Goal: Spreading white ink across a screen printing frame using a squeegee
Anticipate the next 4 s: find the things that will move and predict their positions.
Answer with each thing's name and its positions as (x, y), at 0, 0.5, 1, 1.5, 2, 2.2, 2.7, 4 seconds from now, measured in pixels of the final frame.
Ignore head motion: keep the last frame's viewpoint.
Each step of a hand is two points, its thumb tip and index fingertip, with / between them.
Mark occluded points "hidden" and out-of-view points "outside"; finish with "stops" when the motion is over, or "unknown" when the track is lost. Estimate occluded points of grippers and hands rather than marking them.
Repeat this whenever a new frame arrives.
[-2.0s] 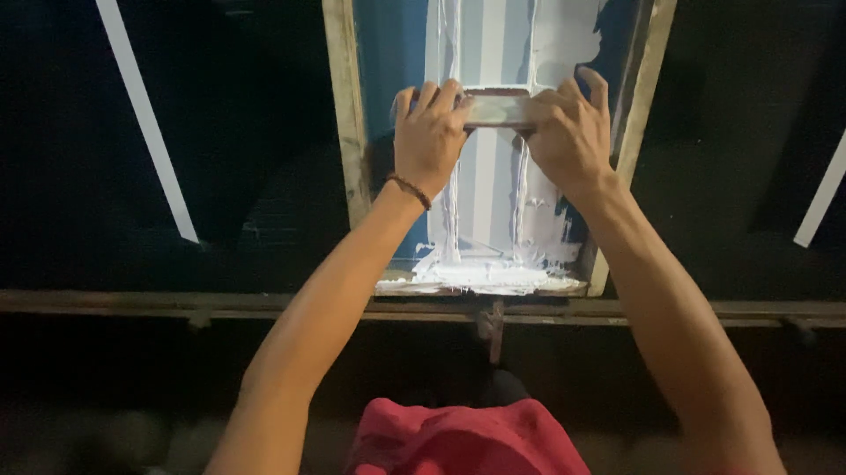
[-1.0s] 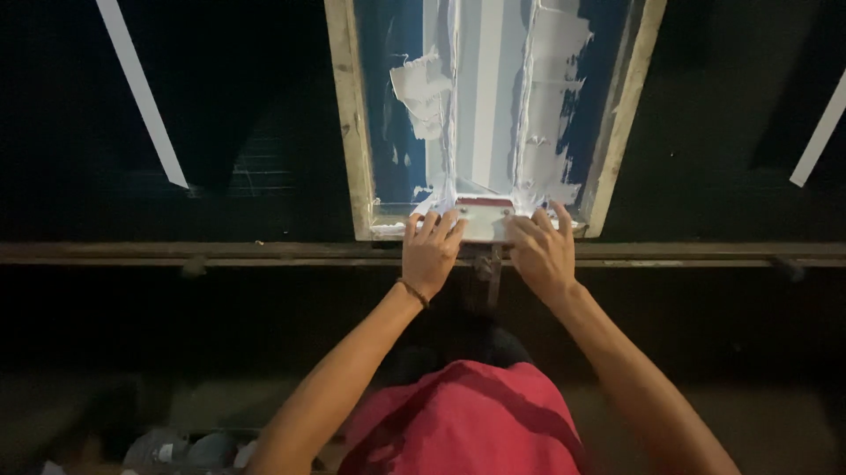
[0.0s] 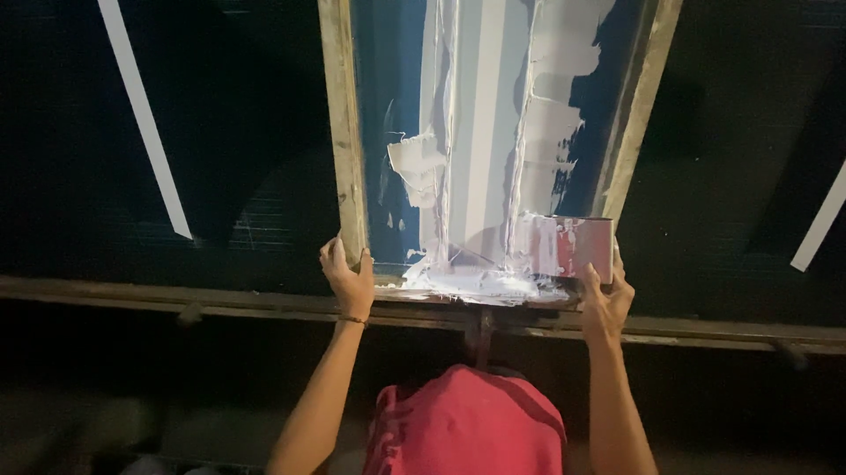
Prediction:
metal squeegee with red blade: (571, 247) (571, 248) (588, 231) (587, 233) (594, 249) (599, 252) (600, 246) (592, 228)
wooden screen printing frame with blue mesh: (486, 108) (486, 104) (486, 87) (487, 86) (501, 99) (500, 98) (493, 89) (479, 86)
left hand: (364, 249)/(342, 232) (361, 253)/(340, 239) (358, 228)/(335, 213) (358, 231)/(342, 220) (360, 229)/(350, 215) (358, 231)/(348, 214) (350, 228)/(337, 209) (354, 229)/(337, 213)
right hand: (589, 260)/(586, 254) (590, 256)/(583, 274) (614, 247)/(610, 258) (619, 245)/(617, 251) (625, 263)/(628, 269) (624, 272)/(634, 269) (614, 285)/(629, 258) (625, 242)/(642, 251)

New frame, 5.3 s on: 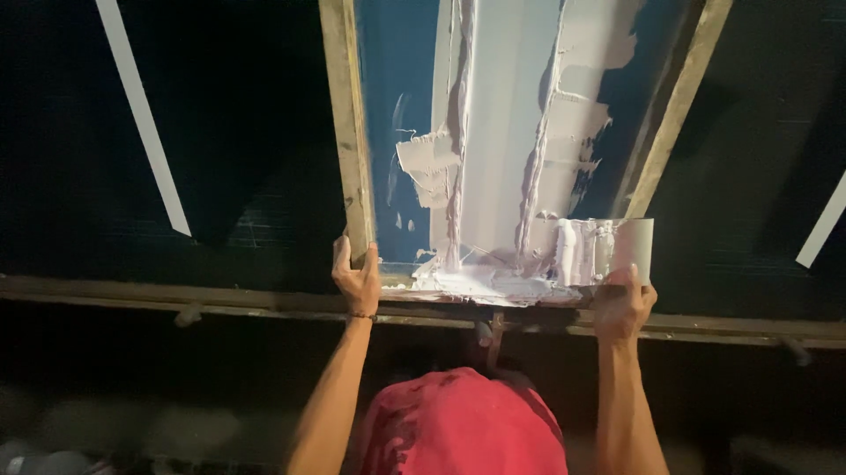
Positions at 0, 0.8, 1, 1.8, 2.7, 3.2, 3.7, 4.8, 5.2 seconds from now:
metal squeegee with red blade: (604, 252) (595, 239) (602, 208) (603, 204) (569, 192) (539, 229) (524, 61) outside (519, 10)
left hand: (372, 240)/(346, 233) (367, 225)/(337, 207) (365, 203)/(339, 191) (363, 197)/(340, 183) (375, 206)/(347, 179) (431, 213)/(420, 184) (502, 70)/(491, 50) outside (485, 11)/outside
right hand: (635, 266)/(621, 281) (632, 246)/(613, 263) (632, 221)/(617, 239) (637, 217)/(619, 234) (582, 210)/(588, 201) (555, 247)/(555, 231) (544, 65)/(556, 52) outside (538, 20)/(551, 12)

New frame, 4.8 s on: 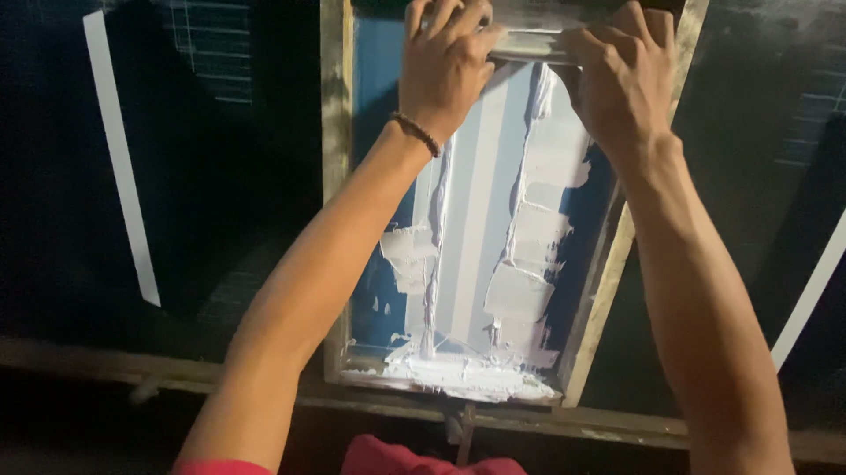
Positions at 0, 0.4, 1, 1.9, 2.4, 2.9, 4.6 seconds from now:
metal squeegee with red blade: (529, 44) (527, 128) (493, 295) (485, 353) (530, 73) (505, 55) (495, 287)
left hand: (491, 51)/(500, 28) (493, 123)/(493, 111) (465, 308)/(470, 289) (466, 359)/(461, 341) (481, 80)/(496, 56) (478, 61)/(470, 56) (474, 296)/(468, 283)
right hand: (552, 50)/(562, 38) (545, 139)/(558, 133) (515, 318)/(525, 317) (514, 367)/(522, 368) (548, 78)/(565, 75) (534, 58)/(543, 48) (529, 298)/(534, 298)

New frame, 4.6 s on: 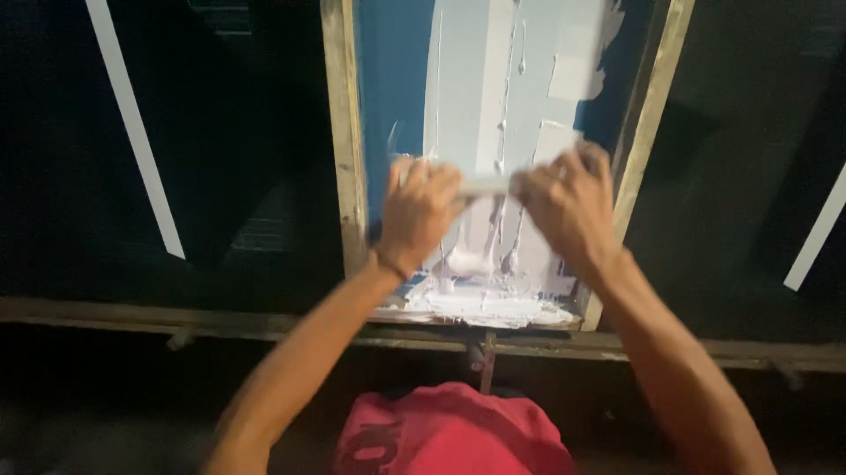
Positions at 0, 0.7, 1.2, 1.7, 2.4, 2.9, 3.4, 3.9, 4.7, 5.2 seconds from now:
metal squeegee with red blade: (486, 185) outside (506, 80) (510, 197) (492, 327) (489, 350) (488, 348) (495, 355) (493, 373) (559, 310)
left hand: (467, 199)/(460, 185) outside (474, 96)/(475, 72) (491, 214)/(486, 184) (463, 350)/(466, 332) (458, 373)/(464, 358) (463, 363)/(465, 348) (474, 370)/(473, 351) (476, 389)/(471, 370) (400, 316)/(397, 301)

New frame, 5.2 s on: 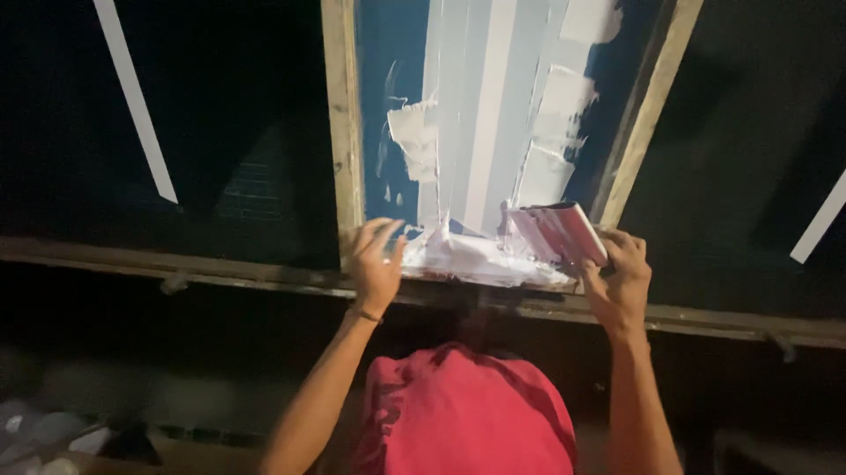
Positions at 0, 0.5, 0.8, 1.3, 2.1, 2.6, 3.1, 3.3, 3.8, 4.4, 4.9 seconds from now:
metal squeegee with red blade: (559, 235) (584, 225) (587, 220) (612, 234) (599, 224) (597, 229) (599, 241) (599, 244) (606, 247) (600, 230) (612, 220)
wooden screen printing frame with blue mesh: (493, 79) (493, 67) (496, 65) (508, 62) (497, 64) (499, 63) (501, 72) (504, 70) (510, 75) (500, 68) (506, 65)
left hand: (402, 235)/(400, 220) (360, 228)/(333, 206) (362, 227)/(338, 209) (361, 226)/(335, 202) (364, 206)/(336, 195) (359, 208)/(333, 198) (346, 212)/(333, 199) (348, 212)/(333, 196) (357, 213)/(337, 196) (353, 209)/(340, 197) (361, 204)/(335, 191)
right hand: (583, 256)/(587, 250) (595, 241)/(600, 227) (603, 236)/(599, 237) (637, 248)/(627, 248) (622, 237)/(609, 260) (623, 242)/(607, 264) (625, 257)/(609, 272) (624, 260)/(611, 277) (630, 261)/(619, 277) (626, 247)/(613, 264) (634, 236)/(620, 249)

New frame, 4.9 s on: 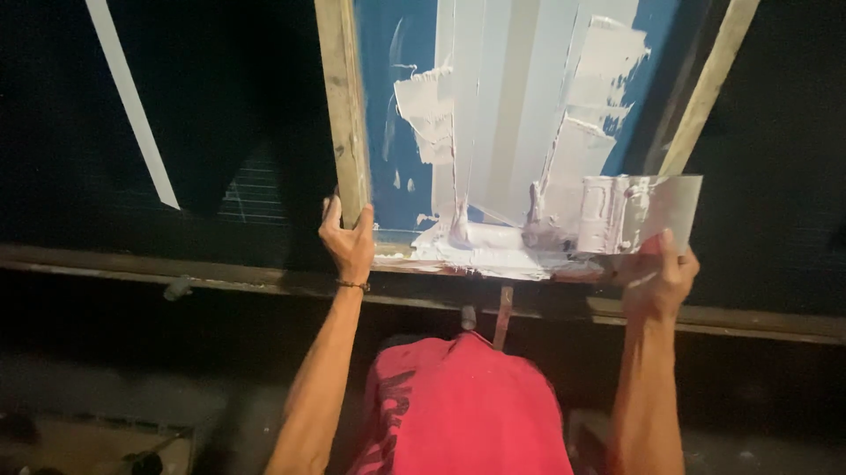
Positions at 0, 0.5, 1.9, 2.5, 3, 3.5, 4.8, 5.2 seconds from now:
metal squeegee with red blade: (638, 215) (622, 221) (624, 212) (489, 239) (487, 241) (490, 239) hidden (499, 6)
wooden screen printing frame with blue mesh: (518, 50) (508, 65) (521, 73) (496, 81) stops
left hand: (366, 206)/(339, 193) (372, 210)/(345, 200) (374, 184)/(346, 166) (466, 240)/(463, 222) (464, 247)/(461, 234) (467, 242)/(462, 230) unknown
right hand: (663, 232)/(647, 245) (641, 224)/(630, 229) (652, 218)/(659, 208) (504, 247)/(509, 237) stops

